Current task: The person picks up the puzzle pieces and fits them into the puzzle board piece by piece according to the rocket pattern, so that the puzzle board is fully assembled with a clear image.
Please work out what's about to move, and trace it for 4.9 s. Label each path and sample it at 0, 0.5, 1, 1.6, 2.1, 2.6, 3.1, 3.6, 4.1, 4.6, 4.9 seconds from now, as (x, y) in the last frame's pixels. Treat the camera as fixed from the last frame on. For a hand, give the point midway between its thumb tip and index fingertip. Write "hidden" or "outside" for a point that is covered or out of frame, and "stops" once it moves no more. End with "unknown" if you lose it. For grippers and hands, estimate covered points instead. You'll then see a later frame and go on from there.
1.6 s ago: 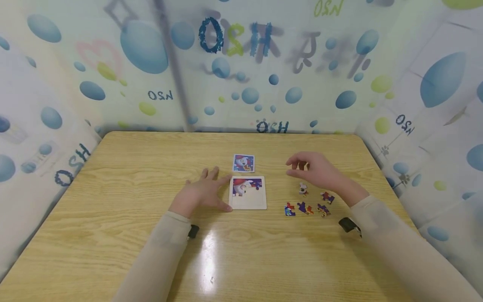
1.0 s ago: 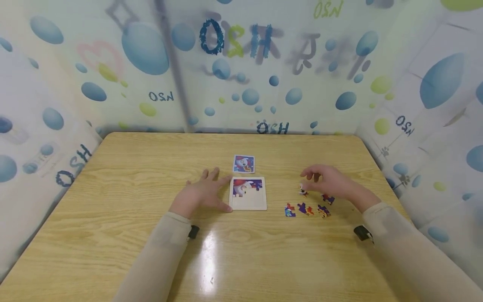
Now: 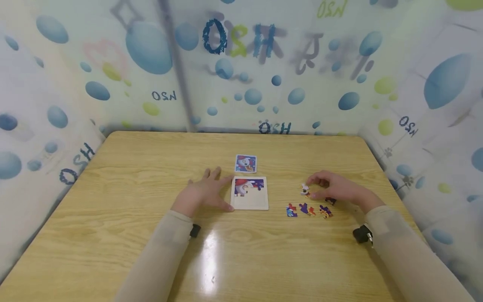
white puzzle piece with rocket window: (305, 190) (305, 190) (305, 189) (304, 189) (304, 189) (304, 190) (305, 184) (283, 176) (253, 188) (249, 191) (249, 191)
right hand: (304, 189) (303, 191) (303, 191) (302, 191) (302, 192) (304, 192) (305, 187) (283, 180) (254, 191) (249, 194) (249, 195)

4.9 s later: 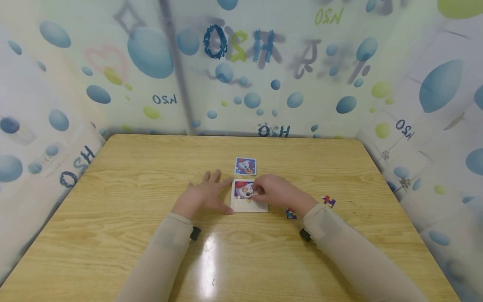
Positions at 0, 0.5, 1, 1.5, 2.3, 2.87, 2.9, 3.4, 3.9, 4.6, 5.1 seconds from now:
right hand: (249, 197) (245, 196) (245, 196) (245, 196) (269, 175) (303, 178) (305, 178) (322, 187) (328, 200) (326, 203) (326, 203)

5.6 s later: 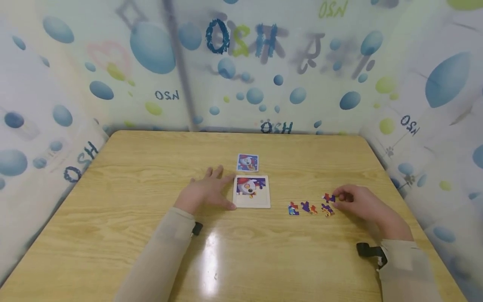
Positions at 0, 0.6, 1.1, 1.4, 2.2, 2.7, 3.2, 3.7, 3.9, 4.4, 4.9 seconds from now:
red and dark purple puzzle piece: (329, 198) (329, 196) (328, 196) (328, 196) (299, 177) (274, 179) (264, 184) (261, 188) stops
right hand: (329, 201) (329, 201) (329, 199) (329, 200) (300, 181) (275, 184) (265, 189) (260, 193) (260, 193) (256, 194) (255, 194)

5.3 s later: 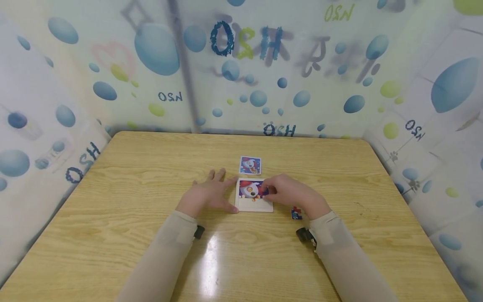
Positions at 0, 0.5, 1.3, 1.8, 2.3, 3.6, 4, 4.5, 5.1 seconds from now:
blue and red corner puzzle piece: (297, 213) (297, 213) (297, 213) (297, 213) (297, 213) (292, 209) (279, 197) (251, 197) (243, 202)
right hand: (258, 198) (258, 197) (259, 197) (271, 186) (287, 198) (291, 212) (279, 201) (252, 201) (242, 205)

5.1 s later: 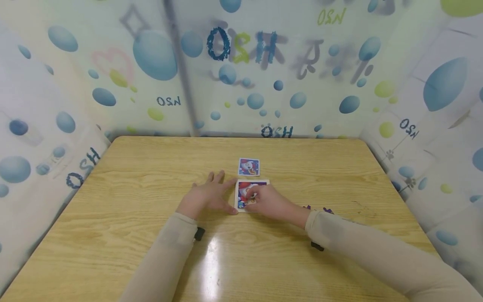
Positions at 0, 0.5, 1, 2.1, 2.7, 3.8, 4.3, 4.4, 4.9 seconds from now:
right hand: (241, 206) (240, 207) (238, 206) (235, 205) (237, 205) (304, 194) (308, 206) (309, 208) (309, 216)

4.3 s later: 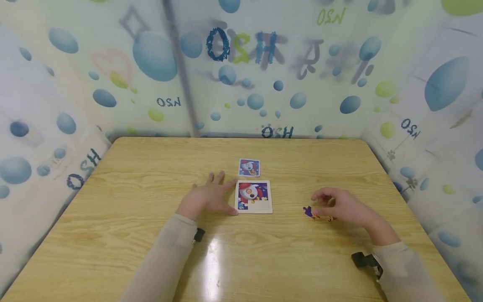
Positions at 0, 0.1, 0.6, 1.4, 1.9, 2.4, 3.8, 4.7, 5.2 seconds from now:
purple and orange puzzle piece: (310, 212) (310, 212) (311, 213) (308, 213) (307, 214) (299, 205) (252, 204) stops
right hand: (308, 207) (309, 209) (310, 217) (307, 215) (305, 216) (298, 207) (252, 207) (247, 206) (247, 205)

